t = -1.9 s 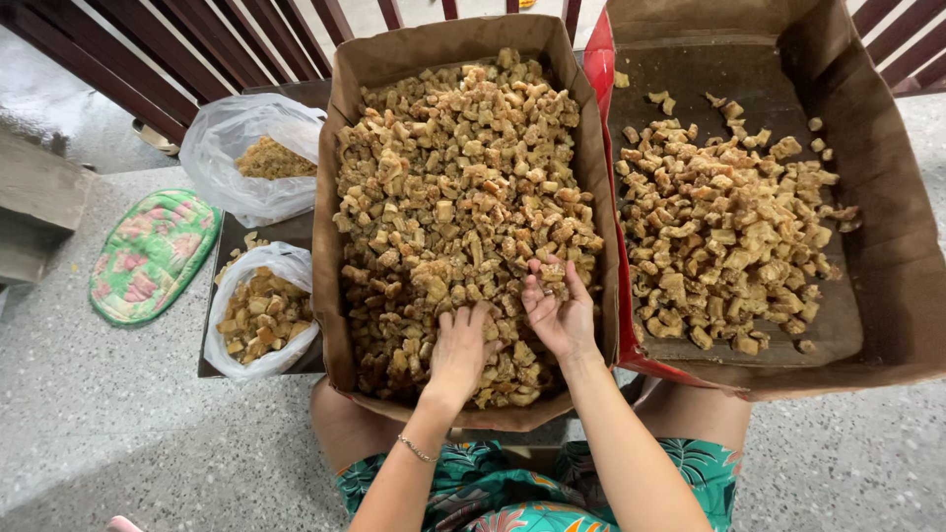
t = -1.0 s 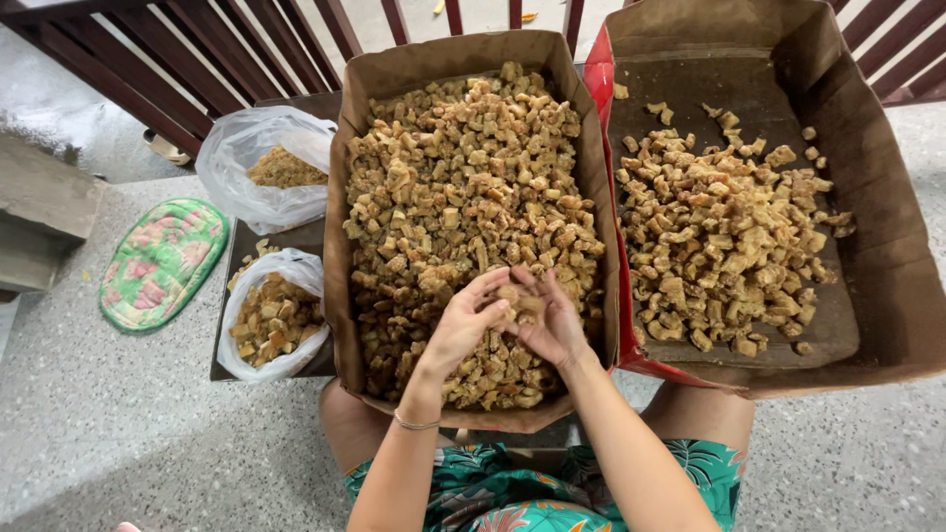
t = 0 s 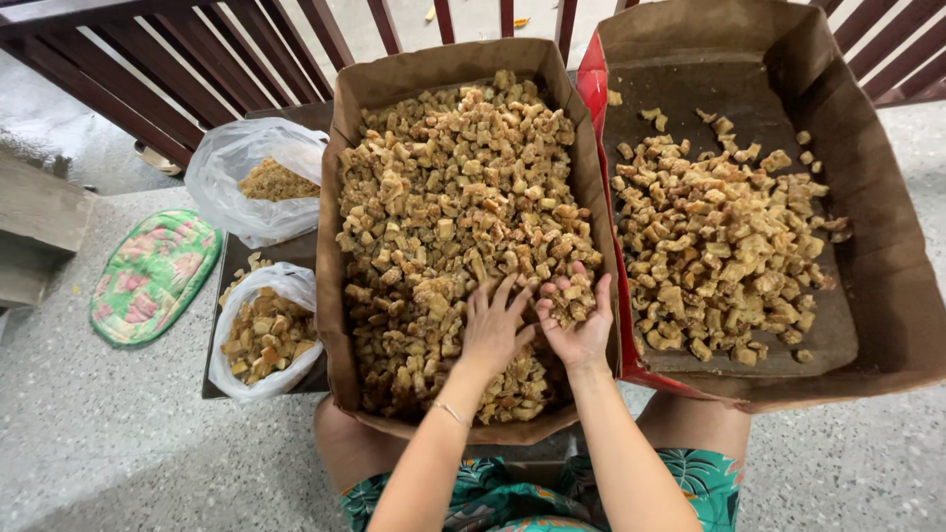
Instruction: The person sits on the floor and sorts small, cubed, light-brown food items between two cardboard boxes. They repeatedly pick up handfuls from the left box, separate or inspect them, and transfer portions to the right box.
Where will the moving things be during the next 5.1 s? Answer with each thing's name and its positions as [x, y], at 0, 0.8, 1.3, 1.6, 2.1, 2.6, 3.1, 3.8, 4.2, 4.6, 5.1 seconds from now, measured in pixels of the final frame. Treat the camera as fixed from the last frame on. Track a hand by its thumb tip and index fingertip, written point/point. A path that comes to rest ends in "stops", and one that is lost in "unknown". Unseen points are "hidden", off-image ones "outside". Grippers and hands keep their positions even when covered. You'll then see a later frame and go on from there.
handful of light-brown food cubes: [572, 297] [535, 304] [533, 311] [564, 297] [574, 297] [538, 302] [534, 302] [545, 309] hidden hidden hidden
small light-brown food cube: hidden hidden hidden hidden [508, 313] [353, 324] hidden hidden hidden hidden hidden
golden-brown food chunk: hidden hidden hidden hidden hidden hidden [253, 318] [448, 306] [461, 301] [481, 312] [483, 310]
left hand: [532, 327]/[528, 286] [479, 329]/[478, 313] [495, 287]/[500, 268] [485, 306]/[491, 292] [507, 325]/[507, 306] [356, 331]/[354, 322] [256, 325]/[237, 322] [434, 300]/[443, 289] [441, 305]/[451, 292] [452, 311]/[470, 300] [489, 310]/[480, 292]
right hand: [609, 276]/[579, 268] [565, 277]/[530, 261] [562, 279]/[526, 268] [595, 271]/[565, 259] [609, 274]/[582, 261] [565, 273]/[537, 266] [565, 272]/[534, 268] [563, 277]/[543, 272] [718, 178]/[721, 167] [528, 280]/[518, 281] [502, 316]/[495, 305]

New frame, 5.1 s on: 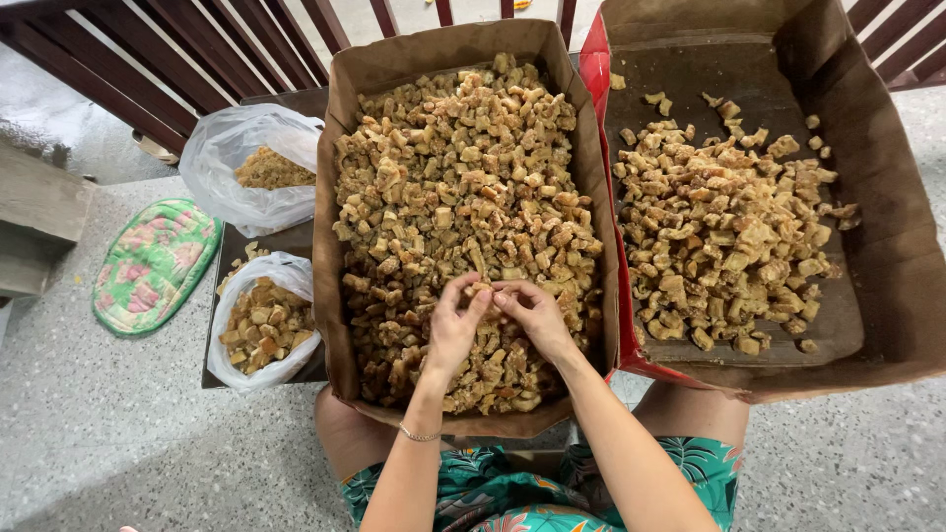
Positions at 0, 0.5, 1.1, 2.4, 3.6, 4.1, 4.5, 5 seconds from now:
golden-brown food chunk: [480, 293] [482, 301] [501, 297] [496, 295] [498, 295] hidden hidden hidden
golden-brown food chunk: hidden hidden hidden hidden hidden hidden [289, 306] [463, 318]
left hand: [486, 293]/[477, 275] [460, 287]/[482, 280] [515, 305]/[504, 281] [499, 302]/[496, 291] [506, 295]/[503, 279] [295, 294]/[294, 291] [277, 279]/[285, 276] [447, 287]/[471, 297]
right hand: [499, 298]/[493, 288] [534, 271]/[515, 277] [524, 281]/[521, 283] [513, 292]/[513, 287] [545, 269]/[532, 269] [547, 268]/[536, 272] [543, 273]/[535, 269] [503, 339]/[505, 329]

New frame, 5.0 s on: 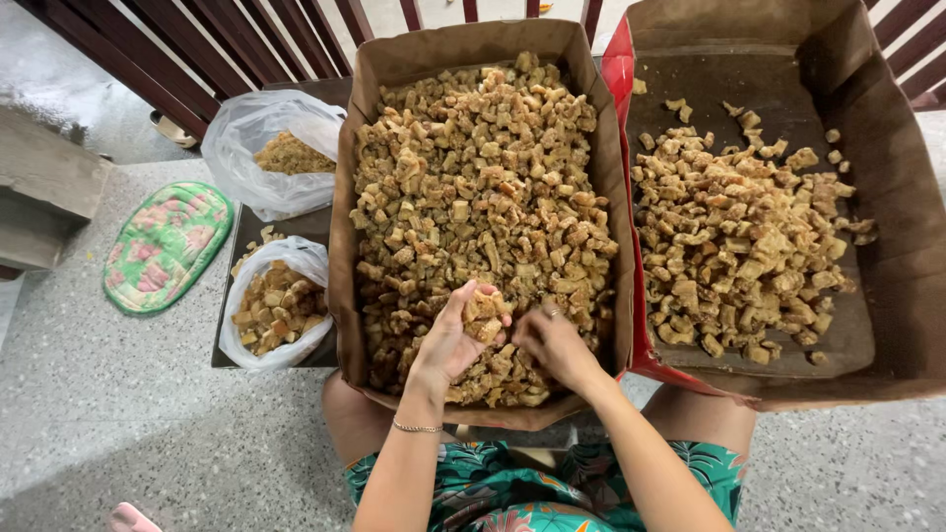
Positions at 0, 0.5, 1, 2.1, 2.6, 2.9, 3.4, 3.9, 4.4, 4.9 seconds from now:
golden-brown food chunk: [483, 312] [497, 298] [507, 293] [512, 297] [506, 289] [511, 290] [496, 292] [512, 289] [519, 286] [506, 287]
handful of broken food pieces: hidden hidden [541, 300] [533, 321] [550, 306] [539, 310] [543, 300] [553, 301] [537, 312] [544, 303]
left hand: [469, 280]/[492, 292] [485, 274]/[500, 279] [484, 279]/[511, 277] [527, 312]/[508, 259] [505, 300]/[509, 281] [508, 301]/[513, 277] [511, 293]/[499, 278] [500, 279]/[512, 265] [524, 296]/[524, 274] [495, 286]/[505, 267]
right hand: [519, 336]/[521, 326] [513, 295]/[503, 286] [564, 272]/[538, 278] [531, 289]/[516, 289] [564, 279]/[541, 277] [554, 277]/[527, 275] [553, 280]/[547, 271] [571, 271]/[551, 268] [542, 281]/[518, 276] [561, 283]/[536, 269]

